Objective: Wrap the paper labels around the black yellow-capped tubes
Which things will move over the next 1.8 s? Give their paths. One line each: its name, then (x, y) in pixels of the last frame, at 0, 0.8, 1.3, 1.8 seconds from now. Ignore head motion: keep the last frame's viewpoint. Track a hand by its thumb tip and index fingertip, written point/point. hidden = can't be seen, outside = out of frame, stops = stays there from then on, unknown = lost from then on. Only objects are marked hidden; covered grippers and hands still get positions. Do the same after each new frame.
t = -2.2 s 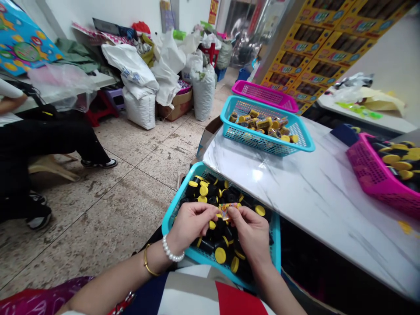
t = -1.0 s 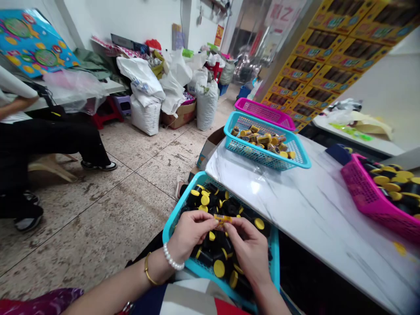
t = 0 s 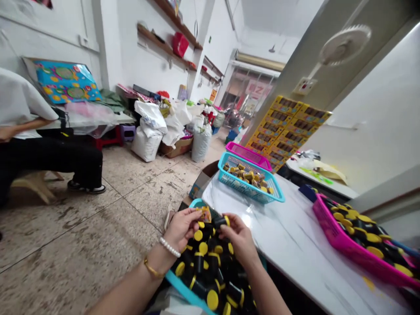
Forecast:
orange printed label sleeve: (205, 214) (215, 221) (217, 224) (215, 233)
black tube with yellow cap: (221, 222) (227, 222) (225, 227) (217, 234)
left hand: (205, 210)/(203, 213) (215, 218)/(214, 219) (213, 219)/(212, 221) (223, 234)/(220, 228)
right hand: (223, 225)/(223, 216) (230, 223)/(230, 220) (223, 230)/(229, 226) (224, 243)/(223, 229)

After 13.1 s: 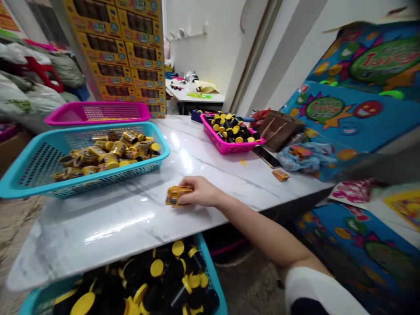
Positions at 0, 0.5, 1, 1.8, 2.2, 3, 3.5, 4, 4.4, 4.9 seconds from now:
stack of orange printed labels: (177, 195) (150, 200) (154, 201) (140, 213) stops
orange printed label sleeve: hidden hidden hidden (126, 227) outside outside stops
orange printed label sleeve: hidden hidden hidden hidden hidden (148, 207) outside outside outside outside
turquoise basket of black tubes: (135, 293) (135, 293) (126, 314) outside outside outside outside stops
right hand: (179, 203)/(179, 192) (154, 204)/(154, 197) (167, 193)/(162, 186) (150, 216)/(155, 218) (100, 300)/(110, 305) (152, 211)/(155, 212) outside outside outside (106, 314)/outside

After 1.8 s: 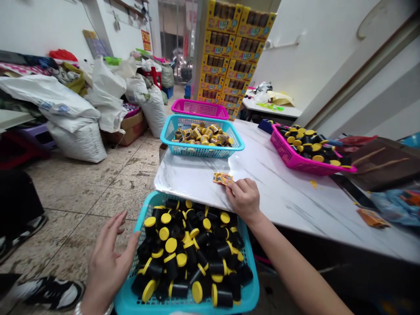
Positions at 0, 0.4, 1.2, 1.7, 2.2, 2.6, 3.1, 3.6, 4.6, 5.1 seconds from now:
orange printed label sleeve: (226, 180) (187, 211) (182, 216) (182, 216) (182, 216) (182, 216) (182, 216) (182, 216) (175, 214) (194, 195)
orange printed label sleeve: hidden hidden (226, 179) (177, 236) (169, 239) (173, 231) (165, 240) (160, 244) (153, 241) (126, 233)
left hand: (140, 232)/(130, 214) (176, 258)/(182, 247) (146, 310)/(160, 308) (177, 233)/(178, 235) (161, 237)/(161, 229) (159, 235)/(164, 237) (157, 239)/(157, 241) (154, 241)/(154, 238) (148, 235)/(147, 239) (120, 233)/(119, 231)
right hand: (227, 186)/(227, 189) (193, 217)/(196, 223) (228, 183)/(229, 185) (179, 247)/(174, 244) (171, 242)/(179, 251) (175, 234)/(181, 245) (208, 220)/(204, 223) (239, 241)/(233, 239) (191, 211)/(185, 208) (185, 214)/(176, 210)

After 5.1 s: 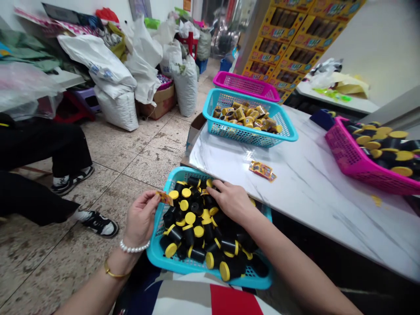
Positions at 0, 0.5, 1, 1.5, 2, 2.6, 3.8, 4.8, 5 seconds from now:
orange printed label sleeve: (231, 179) (251, 166) stops
orange printed label sleeve: (165, 198) (185, 208) (187, 204) (194, 197) (196, 197) (208, 195) (211, 203) (212, 202) (214, 205)
black tube with yellow cap: hidden hidden (205, 204) (209, 193) (214, 195) (225, 196) (218, 202) (215, 203) (216, 206)
left hand: (161, 196)/(158, 195) (182, 206)/(178, 204) (184, 203)/(183, 201) (190, 195)/(187, 197) (192, 193)/(191, 192) (204, 191)/(206, 189) (212, 203)/(212, 195) (216, 208)/(216, 196) (216, 204)/(214, 202)
right hand: (216, 195)/(207, 189) (246, 182)/(242, 170) (204, 207)/(202, 199) (211, 198)/(210, 188) (215, 196)/(214, 187) (230, 196)/(227, 190) (222, 210)/(222, 194) (223, 208)/(221, 201) (223, 208)/(219, 199)

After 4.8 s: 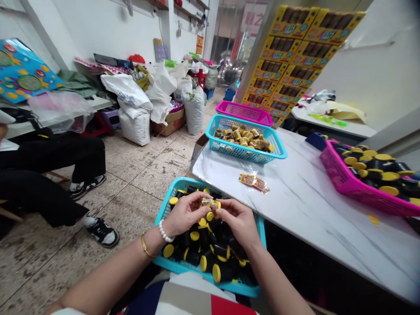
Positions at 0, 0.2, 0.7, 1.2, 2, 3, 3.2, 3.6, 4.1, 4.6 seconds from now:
orange printed label sleeve: (209, 204) (211, 207) (211, 208) (214, 210) (211, 217) (250, 150) hidden hidden hidden hidden
black tube with yellow cap: (212, 205) (213, 208) (212, 209) (215, 211) (212, 219) (249, 150) hidden hidden hidden hidden
left hand: (212, 207)/(213, 199) (212, 204)/(211, 205) (213, 208)/(215, 209) (215, 205)/(214, 208) (210, 207)/(209, 218) (214, 209)/(218, 214) (207, 211)/(210, 216) (200, 219)/(200, 224) (200, 209)/(200, 212) (213, 203)/(212, 206)
right hand: (218, 209)/(217, 204) (218, 209)/(215, 202) (219, 214)/(220, 210) (220, 216)/(220, 204) (215, 221)/(214, 213) (249, 159)/(249, 149) (258, 148)/(258, 140) (244, 175)/(243, 177) (244, 176)/(246, 178) (253, 176)/(250, 177)

